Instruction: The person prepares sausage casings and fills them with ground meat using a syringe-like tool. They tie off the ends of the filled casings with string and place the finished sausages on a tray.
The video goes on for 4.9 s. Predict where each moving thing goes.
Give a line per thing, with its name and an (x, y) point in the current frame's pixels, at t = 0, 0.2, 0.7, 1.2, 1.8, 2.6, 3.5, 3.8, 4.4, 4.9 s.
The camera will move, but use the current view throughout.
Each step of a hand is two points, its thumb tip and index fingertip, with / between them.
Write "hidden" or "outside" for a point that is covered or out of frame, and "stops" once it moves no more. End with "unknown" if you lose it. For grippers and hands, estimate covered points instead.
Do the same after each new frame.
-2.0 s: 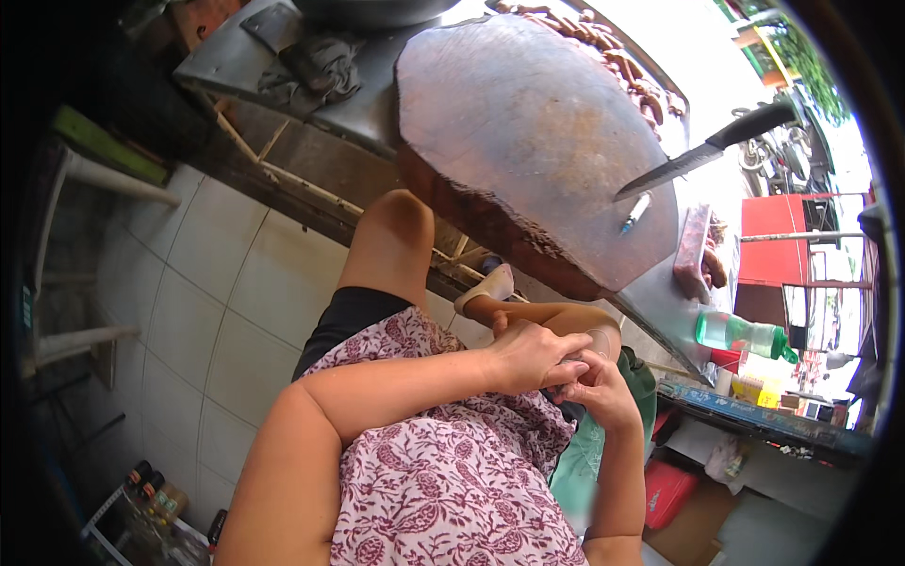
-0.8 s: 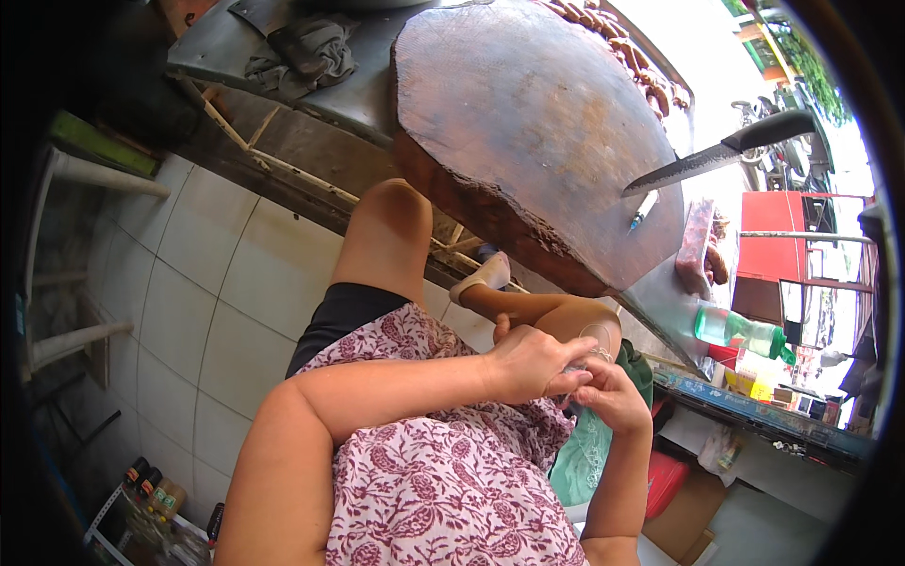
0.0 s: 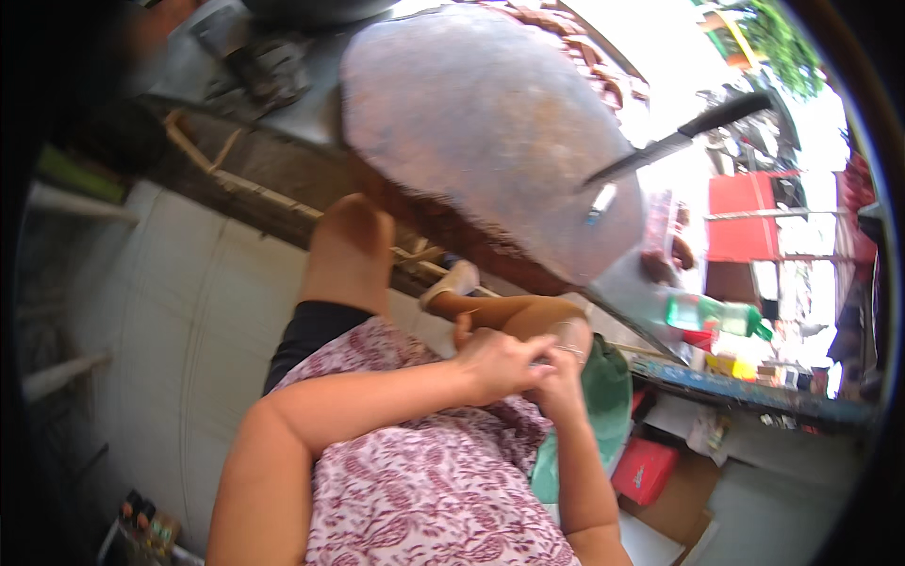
long stuffed sausage: (462, 330) (458, 320) (462, 318) (463, 313) (466, 316) hidden hidden hidden hidden (480, 309)
small metal funnel: (528, 356) (524, 354) (515, 352) (515, 371) (515, 370) (522, 339) (523, 341) (524, 343) (523, 348) (538, 356)
lump of ground meat: hidden hidden hidden hidden (663, 259) (682, 278) (532, 325) (531, 328) hidden hidden
left hand: (547, 372)/(549, 338) (535, 361)/(542, 330) (527, 352)/(528, 328) (528, 352)/(526, 340) (529, 354)/(527, 341) (533, 314)/(533, 325) (528, 311)/(536, 317) (532, 314)/(539, 319) (534, 323)/(541, 322) (544, 357)/(544, 335)
right hand: (523, 370)/(518, 360) (512, 362)/(506, 351) (501, 351)/(496, 349) (664, 270)/(672, 262) (653, 274)/(657, 253) (695, 286)/(687, 267) (543, 347)/(539, 340) (536, 347)/(536, 346) (537, 341)/(532, 340) (539, 368)/(550, 342)

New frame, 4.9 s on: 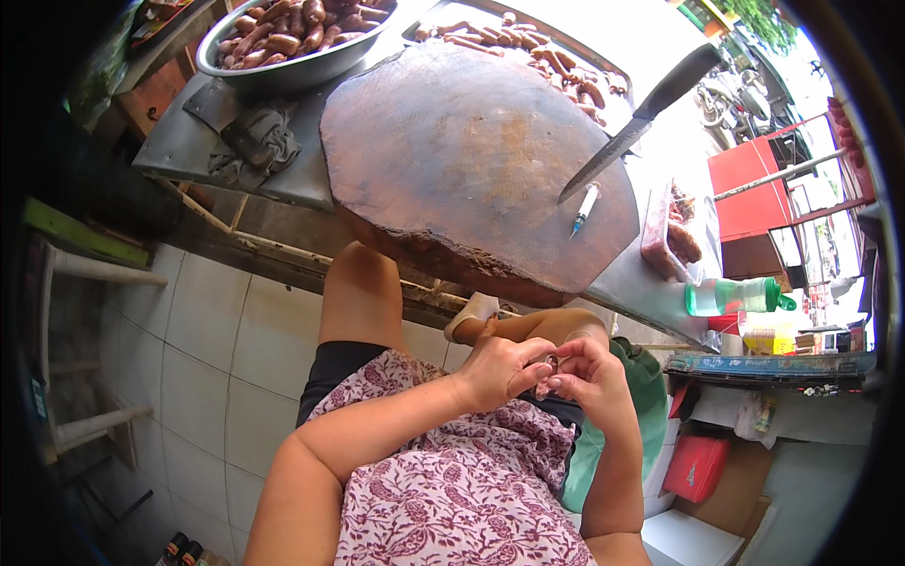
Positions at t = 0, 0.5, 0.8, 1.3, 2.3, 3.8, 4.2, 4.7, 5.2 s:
long stuffed sausage: (486, 331) (476, 334) (475, 344) (477, 353) (482, 357) (479, 352) (532, 345) (503, 275) (482, 277)
small metal funnel: (549, 368) (549, 371) (557, 377) (562, 388) (563, 392) hidden (545, 391) (555, 419) (535, 415)
syringe with blue tip: (585, 207) (585, 207) (585, 207) (585, 207) (585, 207) (585, 207) (585, 207) (588, 204) (606, 224)
left hand: (552, 369)/(553, 347) (557, 375)/(557, 310) (563, 380)/(564, 317) (566, 400)/(573, 348) (566, 401)/(576, 357) (547, 389)/(557, 352) (553, 372)/(562, 346) (573, 452)/(593, 351) (540, 451)/(561, 366)
right hand: (552, 380)/(559, 353) (535, 370)/(543, 373) (540, 380)/(538, 376) (542, 387)/(541, 384) (553, 398)/(547, 394) (524, 389)/(525, 383) (668, 297)/(664, 293) (585, 231)/(576, 202) (611, 253)/(610, 229)

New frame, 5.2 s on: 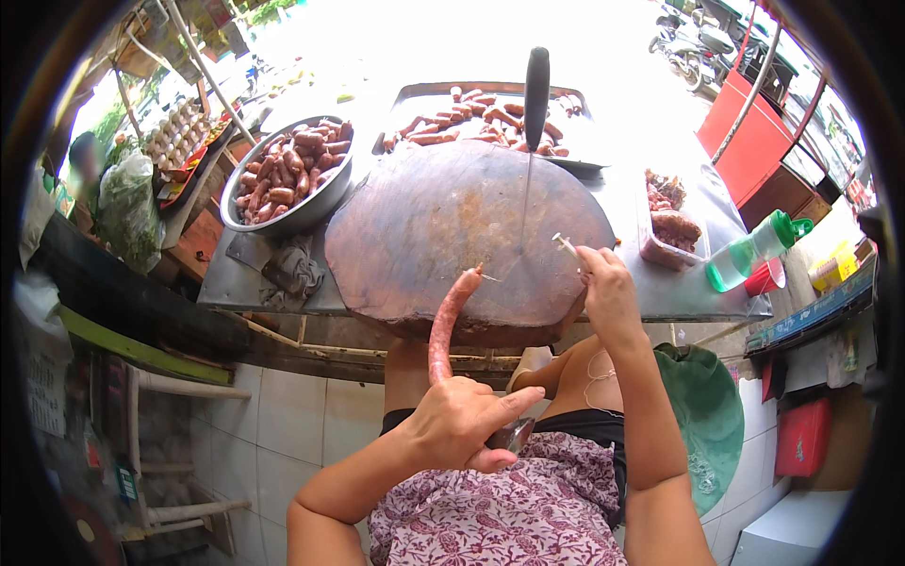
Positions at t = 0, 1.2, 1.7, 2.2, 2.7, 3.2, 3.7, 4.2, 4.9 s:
long stuffed sausage: (440, 337) (443, 348) (443, 345) (435, 339) (462, 327) (482, 319) (475, 322) (458, 316) (418, 254)
small metal funnel: (515, 434) (535, 446) (531, 443) (517, 415) (505, 398) (512, 372) (527, 381) (569, 367) (678, 233)
syringe with blue tip: (570, 250) (521, 285) (517, 295) (546, 216) stops
left hand: (522, 464)/(535, 390) (529, 466)/(523, 430) (529, 462)/(524, 425) (528, 442)/(534, 375) (538, 425)/(545, 337) (547, 402)/(545, 330) (578, 404)/(562, 331) (518, 377)/(518, 339) (467, 277)/(461, 236)
right hand: (590, 273)/(580, 252) (501, 293)/(503, 278) (500, 296)/(505, 280) (576, 249)/(593, 220) (511, 398)/(514, 385) (519, 387)/(503, 374) (507, 380)/(515, 362) (569, 331)/(547, 323) (692, 235)/(705, 216)

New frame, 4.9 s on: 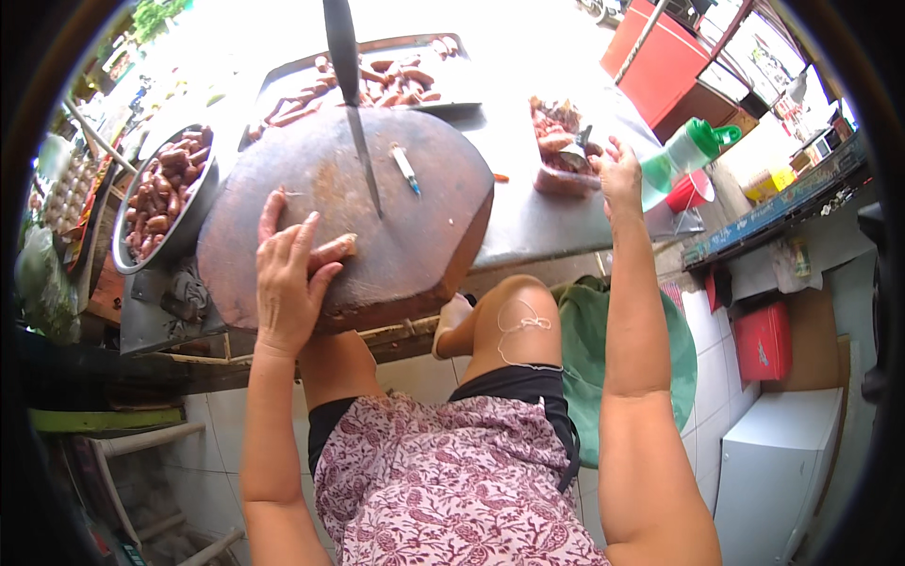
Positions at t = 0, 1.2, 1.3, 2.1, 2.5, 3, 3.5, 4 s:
long stuffed sausage: (276, 249) (286, 263) (286, 263) (286, 263) (285, 249) (369, 374) (399, 420) hidden
white string: (530, 323) (527, 356) (535, 358) (552, 350) (511, 341) (398, 346) (404, 408) (427, 417)
left hand: (331, 259)/(313, 218) (483, 323)/(481, 325) (487, 323)/(486, 326) (533, 354)/(530, 348) (317, 257)/(311, 228) (403, 400)/(361, 280) (383, 385)/(402, 354) (421, 407)/(426, 400)
right hand: (593, 157)/(608, 135) (669, 336)/(657, 337) (684, 345)/(671, 344) (585, 350)/(575, 358) (506, 367)/(499, 324) (418, 384)/(387, 337) (398, 409)/(384, 388) (442, 397)/(403, 356)

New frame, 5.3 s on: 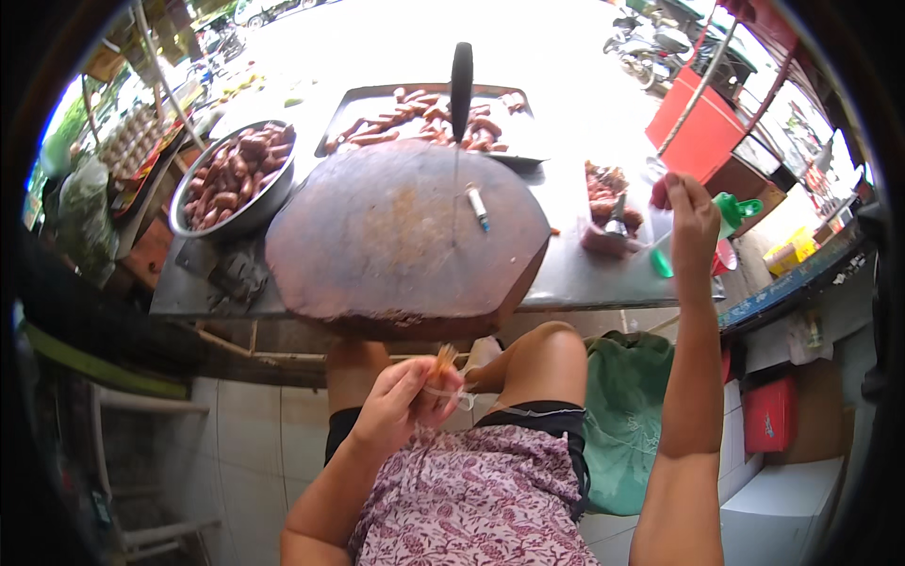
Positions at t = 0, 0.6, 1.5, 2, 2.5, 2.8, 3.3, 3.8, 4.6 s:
long stuffed sausage: (433, 393) (430, 399) (429, 433) (376, 315) (369, 290) (370, 272) stops
white string: (465, 400) (502, 391) (513, 355) (494, 258) (512, 238) (510, 335) (499, 361) (496, 375) (481, 372)
left hand: (423, 359)/(458, 381) (437, 367)/(455, 370) (412, 381)/(417, 410) (413, 242)/(415, 254) (417, 217)/(412, 198) (481, 337)/(494, 353) (420, 330)/(461, 314) (448, 352)/(477, 376) (473, 372)/(471, 363)
right hand: (646, 203)/(643, 208) (548, 415)/(537, 415) (633, 259)/(621, 262) (606, 239)/(600, 244) (533, 244)/(535, 242) (519, 314)/(515, 314) (504, 368)/(510, 346) (502, 361)/(505, 361) (503, 365)/(506, 363)

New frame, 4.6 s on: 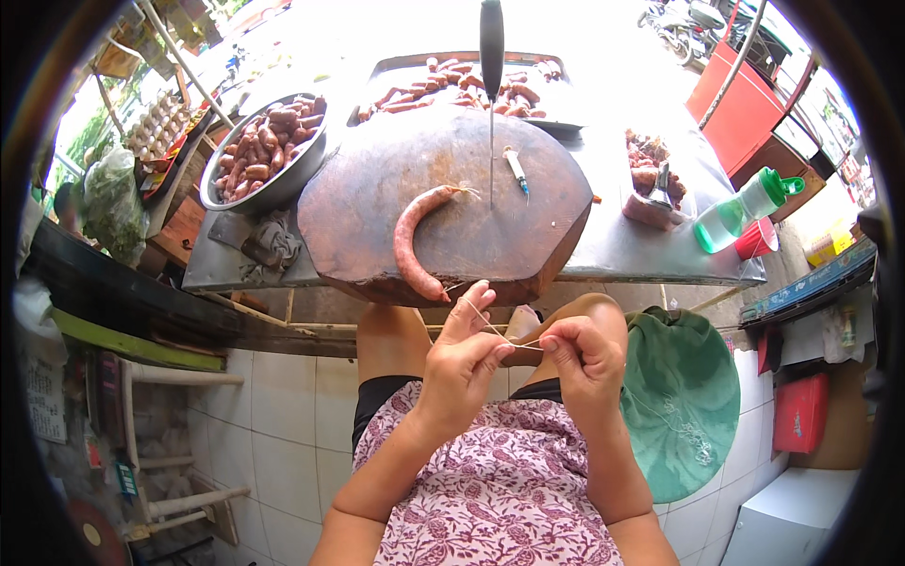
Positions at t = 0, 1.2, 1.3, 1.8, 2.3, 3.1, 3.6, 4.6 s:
long stuffed sausage: (403, 239) (403, 239) (403, 239) (403, 239) (403, 239) (403, 239) (403, 239) (482, 410)
white string: (518, 345) (512, 337) (510, 338) (505, 347) (500, 336) (507, 330) (547, 350) (528, 358)
left hand: (510, 345)/(507, 336) (517, 350)/(515, 335) (517, 348)/(513, 335) (496, 336)/(496, 343) (497, 341)/(500, 351) (500, 342)/(498, 305) (479, 316)/(502, 316) (511, 344)/(524, 368)
right hand: (541, 339)/(545, 337) (523, 340)/(519, 348) (522, 339)/(518, 349) (520, 337)/(517, 338) (512, 352)/(508, 341) (527, 338)/(523, 338) (540, 389)/(533, 377) (529, 372)/(508, 327)

